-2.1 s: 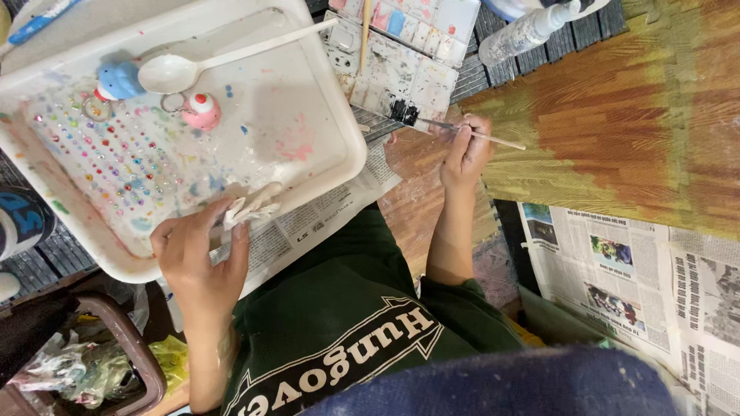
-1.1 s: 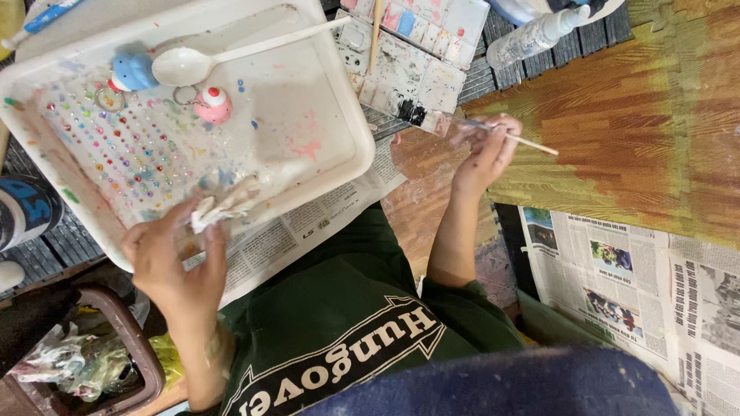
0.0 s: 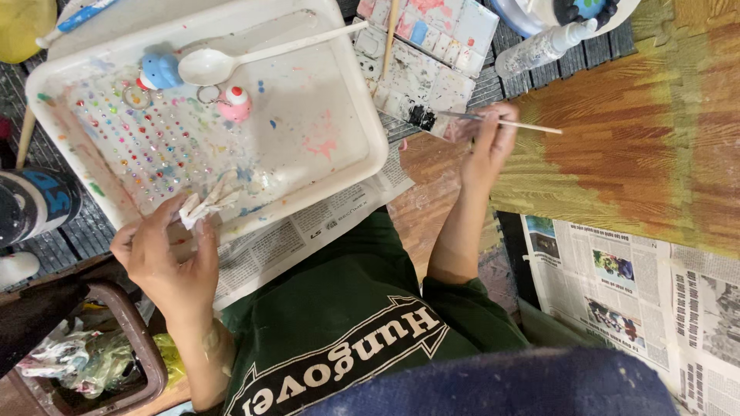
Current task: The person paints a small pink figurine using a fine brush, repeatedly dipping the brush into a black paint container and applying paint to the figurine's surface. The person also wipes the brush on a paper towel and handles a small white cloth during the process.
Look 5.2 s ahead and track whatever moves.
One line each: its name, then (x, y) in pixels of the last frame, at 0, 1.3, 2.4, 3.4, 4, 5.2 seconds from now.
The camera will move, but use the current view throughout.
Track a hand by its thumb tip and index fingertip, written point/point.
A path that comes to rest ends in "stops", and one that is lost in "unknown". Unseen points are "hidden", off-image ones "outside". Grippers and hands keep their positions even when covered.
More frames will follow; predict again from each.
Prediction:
fine paintbrush: (497, 121) (478, 125) (373, 141) (300, 180) stops
left hand: (202, 221)/(180, 204) (200, 225)/(180, 208) (206, 220)/(178, 202) (217, 224)/(188, 209) stops
right hand: (492, 111)/(479, 113) (473, 117)/(467, 116) (342, 142)/(349, 134) (271, 162)/(269, 150) (268, 163)/(266, 150) (272, 160)/(270, 145)

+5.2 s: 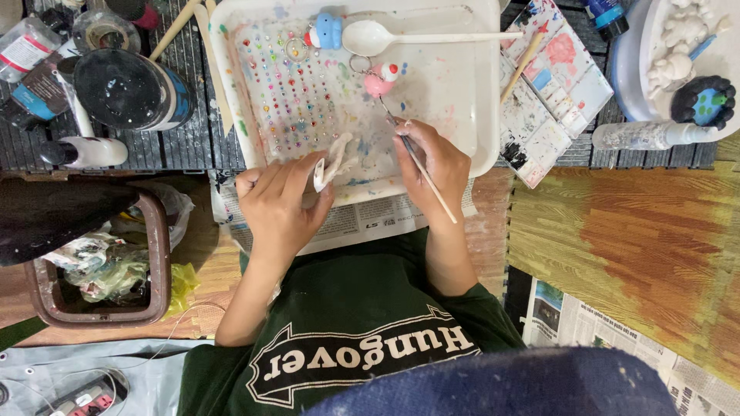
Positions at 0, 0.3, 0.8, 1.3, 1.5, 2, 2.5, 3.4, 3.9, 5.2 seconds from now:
fine paintbrush: (420, 163) (419, 162) (419, 162) (419, 162) (419, 162) (419, 162) (419, 163) (420, 164) (479, 180) (485, 171)
crumpled white paper towel: (333, 162) (333, 163) (334, 162) (334, 162) (334, 163) (335, 162) (335, 163) (336, 163) (311, 162) (269, 183)
left hand: (327, 182)/(317, 154) (327, 182)/(318, 154) (327, 183)/(318, 155) (328, 184)/(319, 154) (327, 184)/(318, 155) (328, 184)/(319, 156) (329, 183)/(320, 156) (329, 183)/(321, 156) (314, 180)/(298, 136) (361, 105)/(399, 60)
right hand: (397, 138)/(407, 124) (397, 137)/(406, 123) (397, 136)/(406, 124) (397, 136)/(407, 124) (397, 137)/(406, 123) (396, 136)/(406, 124) (397, 137)/(406, 125) (397, 138)/(405, 128) (452, 146)/(462, 138) (464, 146)/(472, 139)

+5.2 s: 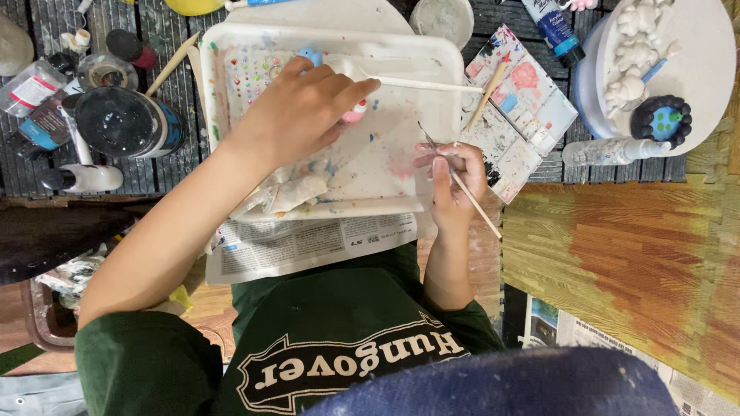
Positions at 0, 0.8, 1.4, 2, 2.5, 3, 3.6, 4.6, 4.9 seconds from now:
fine paintbrush: (459, 181) (462, 180) (432, 223) (406, 227) (405, 225) (407, 226) (408, 225) (410, 225) (422, 223)
pink figurine keychain: (354, 111) (350, 115) (344, 172) (332, 179) (333, 178) stops
left hand: (340, 125)/(372, 83) (332, 129)/(357, 101) (352, 196)/(339, 154) (345, 196)/(320, 158) (346, 197)/(321, 159) (348, 199)/(322, 160) (348, 197)/(322, 160) (347, 195)/(323, 159) (347, 202)/(325, 155)
right hand: (439, 159)/(445, 152) (442, 158)/(449, 152) (404, 199)/(405, 196) (370, 212)/(387, 205) (371, 211)/(385, 204) (369, 209)/(384, 205) (371, 208)/(385, 203) (373, 211)/(388, 204) (391, 206)/(403, 200)

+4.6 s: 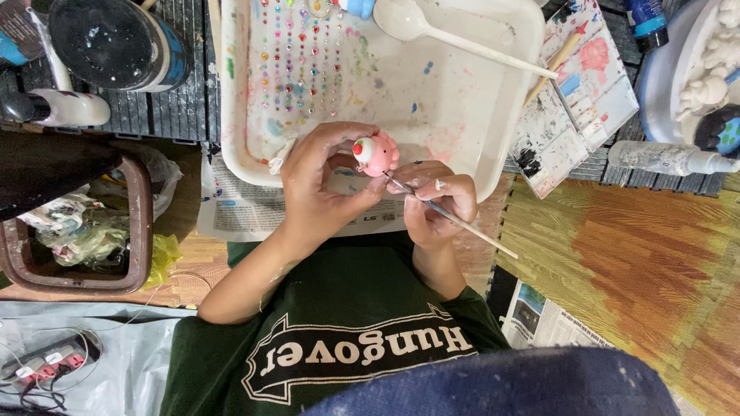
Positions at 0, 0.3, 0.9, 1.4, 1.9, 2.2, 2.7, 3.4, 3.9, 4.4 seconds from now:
fine paintbrush: (451, 216) (464, 214) (468, 198) (446, 216) (446, 216) (446, 215) (447, 215) (446, 215) (450, 214) (468, 203)
left hand: (387, 173)/(368, 127) (382, 179)/(369, 122) (364, 172)/(370, 120) (369, 173)/(367, 121) (378, 177)/(370, 126) (380, 177)/(369, 127) (381, 176)/(368, 127) (379, 176)/(368, 127) (378, 177)/(368, 129) (373, 172)/(368, 123)
right hand: (410, 193)/(429, 188) (431, 190)/(446, 185) (443, 178)/(457, 173) (406, 190)/(418, 188) (408, 190)/(422, 185) (408, 189)/(418, 184) (407, 189)/(419, 183) (407, 188)/(418, 184) (416, 192)/(427, 187) (443, 184)/(448, 177)

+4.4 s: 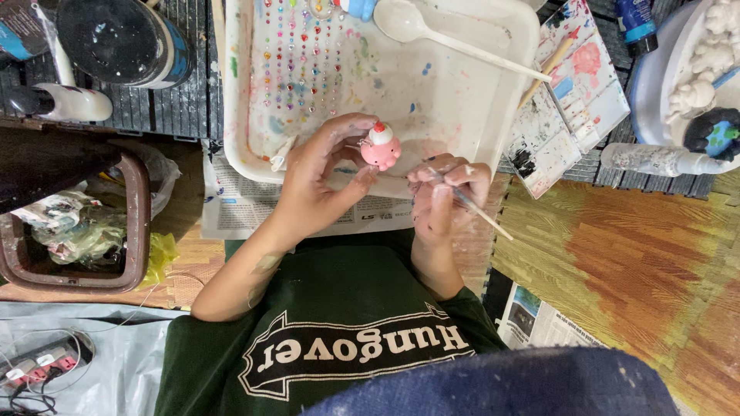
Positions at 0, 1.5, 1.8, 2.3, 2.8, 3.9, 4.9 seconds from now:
fine paintbrush: (467, 201) (439, 211) (438, 211) (439, 211) (440, 210) (439, 211) (460, 203)
right hand: (442, 182)/(447, 176) (404, 181)/(418, 181) (403, 182)/(418, 180) (403, 181)/(418, 181) (403, 182)/(418, 179) (402, 183)/(415, 180) (441, 181)/(453, 175)

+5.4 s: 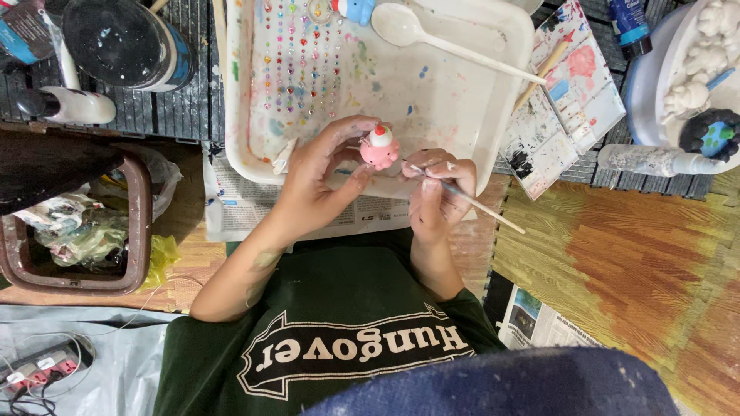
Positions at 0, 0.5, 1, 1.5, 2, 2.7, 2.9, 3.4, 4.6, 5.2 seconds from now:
fine paintbrush: (467, 199) (463, 202) (461, 201) (461, 200) (461, 200) (465, 202) (477, 194) (476, 198) (499, 119) (450, 96)
pink figurine keychain: (379, 147) (381, 152) (381, 153) (381, 154) (380, 154) (381, 154) (381, 152) (376, 139) (400, 60) (406, 65)
left hand: (369, 169)/(373, 121) (374, 174)/(378, 125) (373, 176)/(377, 127) (374, 177)/(377, 126) (374, 178)/(376, 127) (373, 177)/(375, 128) (373, 175)/(375, 126) (365, 166)/(369, 119) (385, 77)/(411, 30) (382, 83)/(405, 36)
right hand: (431, 176)/(435, 173) (421, 176)/(438, 178) (419, 175)/(437, 177) (421, 174)/(435, 176) (421, 174)/(436, 176) (429, 177)/(441, 176) (442, 173)/(456, 169) (448, 165)/(445, 159) (481, 64)/(492, 53) (407, 89)/(440, 52)

